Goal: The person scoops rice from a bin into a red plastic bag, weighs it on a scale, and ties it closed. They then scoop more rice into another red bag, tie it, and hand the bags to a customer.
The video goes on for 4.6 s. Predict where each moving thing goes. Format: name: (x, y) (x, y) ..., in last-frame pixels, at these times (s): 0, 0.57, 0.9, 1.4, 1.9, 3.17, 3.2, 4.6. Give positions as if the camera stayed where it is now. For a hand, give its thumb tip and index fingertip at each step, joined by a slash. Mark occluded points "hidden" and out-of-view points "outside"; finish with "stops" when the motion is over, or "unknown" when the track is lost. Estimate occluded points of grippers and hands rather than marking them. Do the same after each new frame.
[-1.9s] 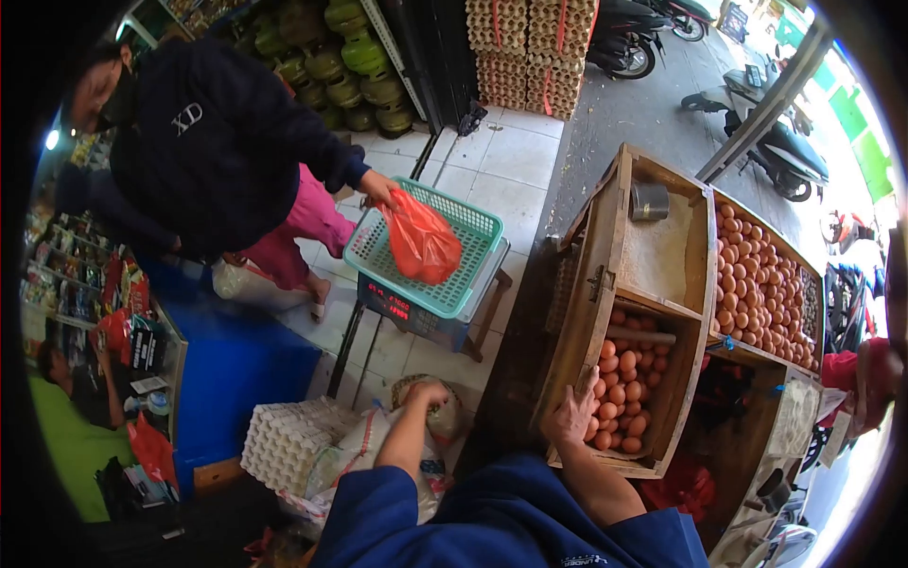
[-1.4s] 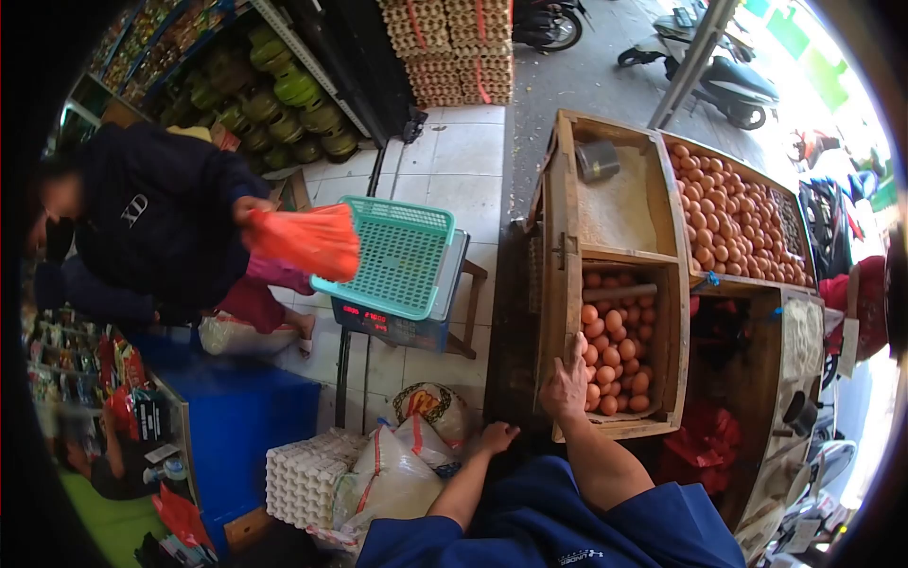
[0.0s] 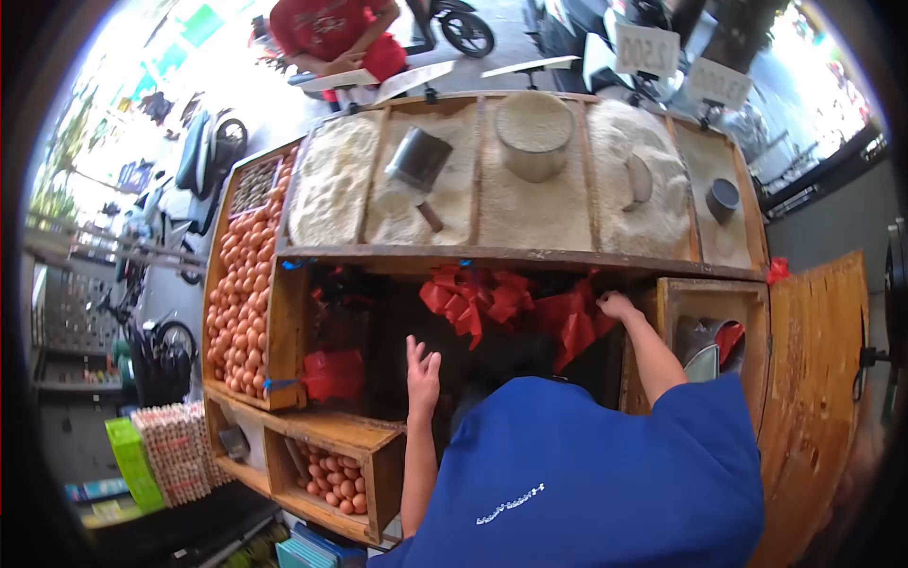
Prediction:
red plastic bag: (575, 321) (565, 322) (561, 309) (548, 309) (533, 323) (531, 229) (535, 227) (492, 150)
left hand: (438, 356)/(410, 339) (520, 319)/(522, 307) (562, 327)/(558, 319) (534, 283)/(527, 294) (513, 290)/(506, 297) (458, 289)/(479, 252) (464, 268)/(479, 232) (463, 165)/(470, 166)
right hand: (593, 304)/(598, 303) (577, 338)/(580, 340) (582, 306)/(581, 308) (606, 351)/(602, 351) (572, 301)/(574, 287) (579, 199)/(584, 193) (565, 198)/(572, 192) (518, 160)/(532, 138)

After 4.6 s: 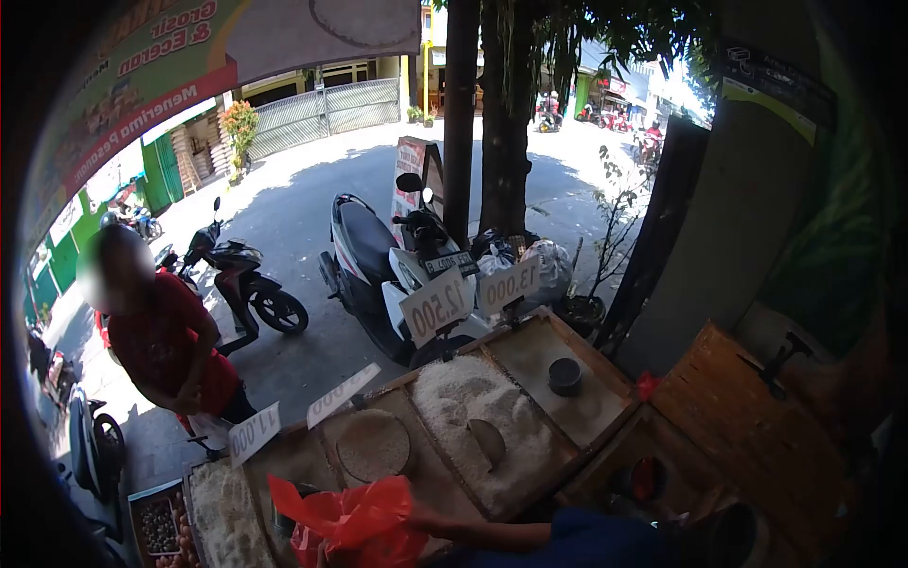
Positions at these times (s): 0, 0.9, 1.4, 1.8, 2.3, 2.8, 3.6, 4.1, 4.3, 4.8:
red plastic bag: (357, 521) (395, 465) (352, 454) (337, 428) (379, 362) (343, 429) (320, 426) (299, 422) (288, 420) (331, 479)
large metal measuring can: (373, 447) (373, 447) (373, 447) (373, 447) (373, 447) (373, 447) (379, 452) (384, 456) (387, 458) (411, 472)
left hand: (344, 547)/(348, 539) (354, 516)/(354, 507) (335, 511)/(349, 514) (351, 459)/(365, 457) (389, 390)/(394, 386) (344, 468)/(347, 453) unknown
right hand: (381, 511)/(381, 485) (421, 465)/(410, 456) (450, 490)/(442, 493) (478, 434)/(469, 437) (450, 426)/(453, 422) (424, 496)/(421, 487) unknown

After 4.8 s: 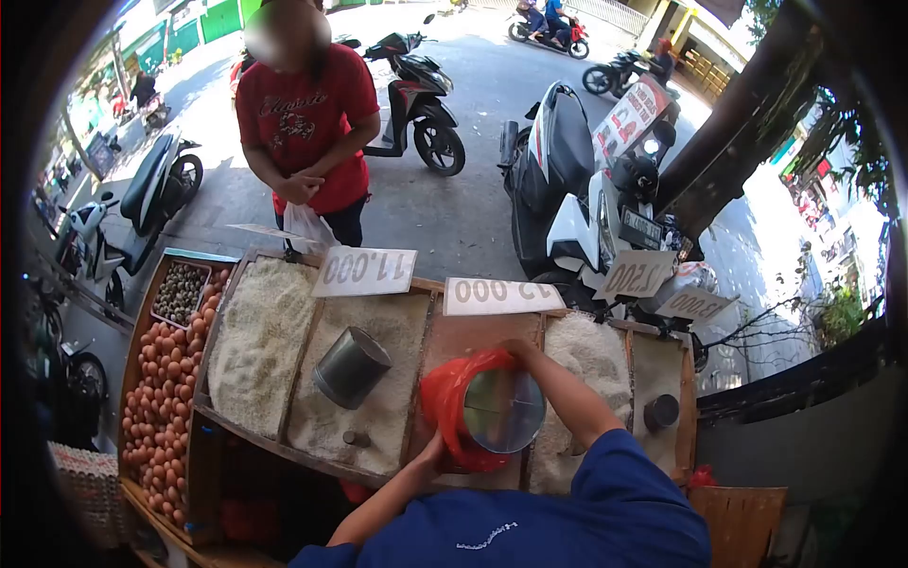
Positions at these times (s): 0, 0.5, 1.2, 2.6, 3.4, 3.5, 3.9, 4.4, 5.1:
red plastic bag: (451, 405) (530, 414) (560, 418) (545, 415) (642, 421) stops
large metal measuring can: (499, 409) (502, 405) (484, 402) (471, 404) (492, 408) (500, 403) (565, 403) (674, 496) (653, 509)
left hand: (446, 423)/(468, 435) (467, 372)/(477, 368) (431, 378)/(442, 367) (430, 378)/(430, 374) (434, 389)/(440, 368) (439, 388)/(448, 363) (510, 408)/(504, 359) (649, 509)/(663, 460) (522, 350)/(529, 330)
right hand: (480, 357)/(497, 365) (540, 406)/(539, 396) (528, 405)/(525, 386) (525, 396)/(530, 385) (532, 415)/(543, 384) (537, 408)/(546, 376) (608, 402)/(600, 370) (720, 499)/(717, 487) (670, 484)/(669, 475)

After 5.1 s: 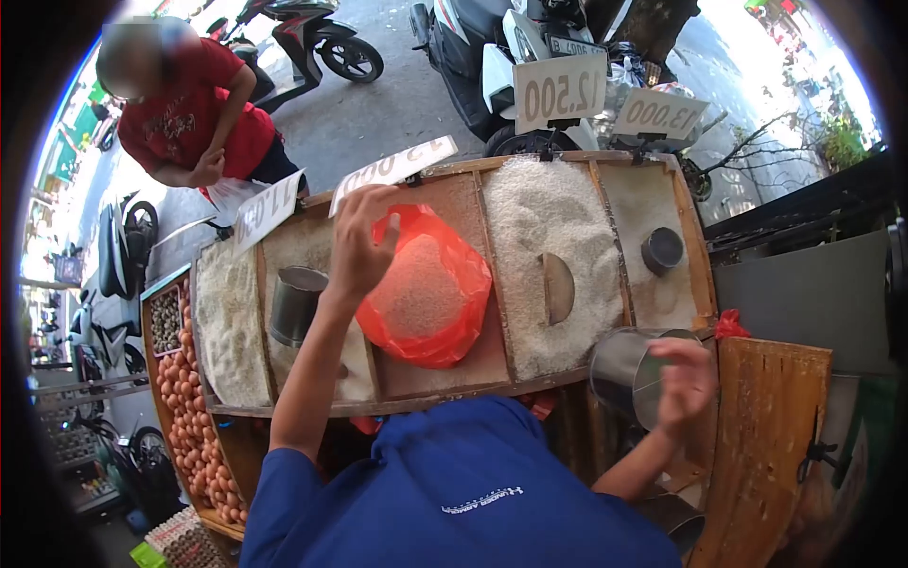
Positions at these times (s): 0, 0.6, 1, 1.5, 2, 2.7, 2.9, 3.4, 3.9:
red plastic bag: (423, 288) (413, 294) (400, 303) (364, 337) (368, 313) (408, 305) (419, 297) (419, 305) (417, 307)
left hand: (402, 222)/(399, 196) (406, 258)/(381, 237) (384, 207)/(384, 207) (293, 288)/(301, 294) (338, 379)/(342, 376) (433, 330)/(388, 293) (383, 283)/(398, 281) (386, 260)/(402, 262) (398, 273)/(401, 269)
right hand: (662, 362)/(658, 347) (499, 295)/(483, 299) (463, 313)/(447, 313) (449, 253)/(423, 294) (463, 157)/(461, 199) (427, 277)/(432, 228) (414, 228)/(419, 238) (389, 303)/(391, 251) (414, 251)/(409, 246)

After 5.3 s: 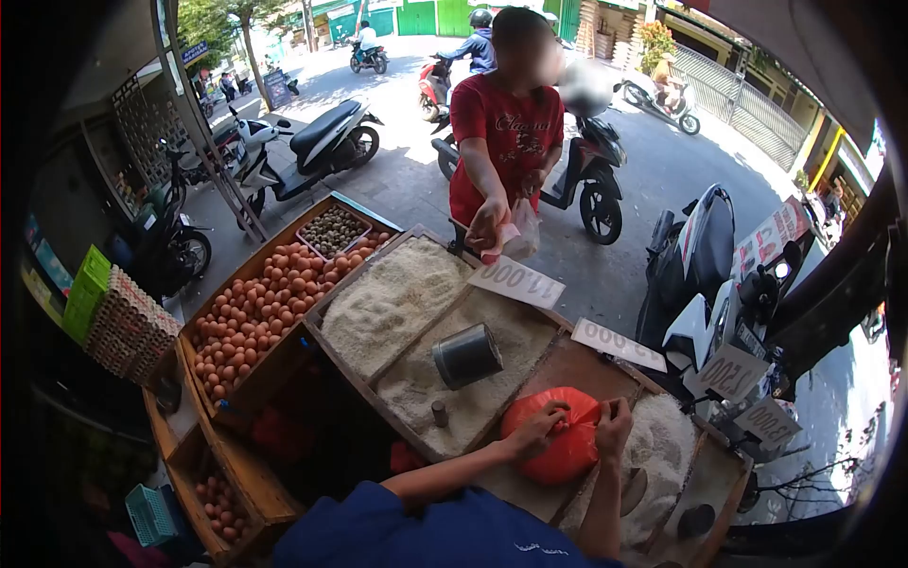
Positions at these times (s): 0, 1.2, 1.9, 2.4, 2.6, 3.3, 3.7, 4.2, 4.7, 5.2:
left hand: (562, 429)/(566, 420) (576, 422)/(582, 410) (568, 419)/(571, 412) (572, 425)/(577, 417) (573, 426)/(577, 418) (576, 425)/(573, 413) (568, 414)/(572, 411) (564, 424)/(566, 420) (581, 420)/(587, 418) (516, 528)/(523, 529)
right hand: (605, 402)/(604, 412) (594, 416)/(592, 406) (574, 425)/(577, 422) (579, 426)/(582, 424) (577, 426)/(580, 424) (570, 431)/(576, 427) (569, 430)/(575, 429) (565, 430)/(575, 417) (572, 470)/(587, 462) outside/(482, 567)

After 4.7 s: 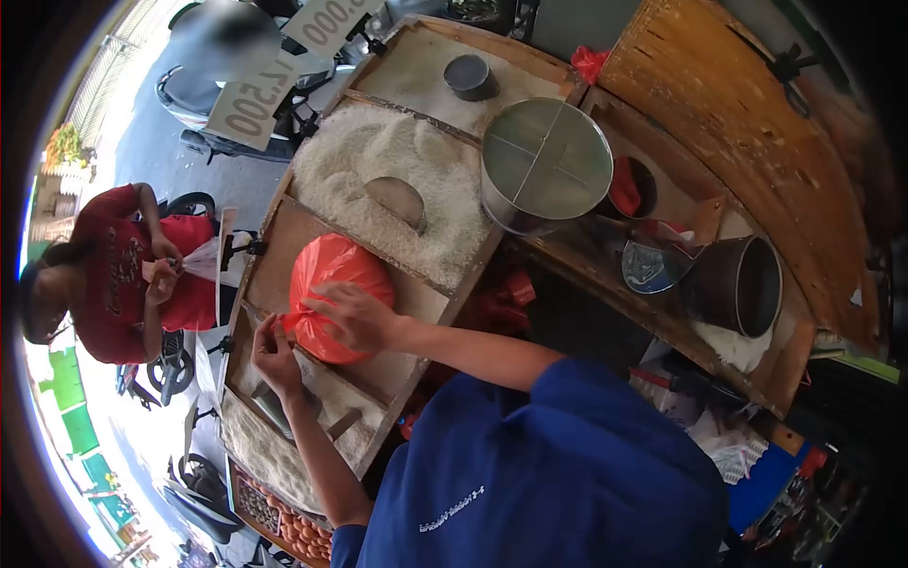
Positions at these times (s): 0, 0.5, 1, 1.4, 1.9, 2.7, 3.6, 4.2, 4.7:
red plastic bag: hidden hidden (483, 339) (527, 358) (551, 420) outside (478, 549) (354, 503) (337, 482)
left hand: (278, 324)/(276, 316) (420, 374)/(421, 365) (469, 428)/(465, 419) (499, 481)/(494, 475) (493, 520)/(485, 515) outside/(527, 566) (449, 536)/(449, 529) (347, 555)/(364, 553) (349, 486)/(332, 488)
right hand: (335, 323)/(323, 306) (539, 329)/(538, 317) (499, 315)/(497, 314) (540, 344)/(548, 340) (575, 416)/(578, 404) (640, 558)/(634, 566) outside (313, 392)/(311, 399) (289, 465)/(295, 466)

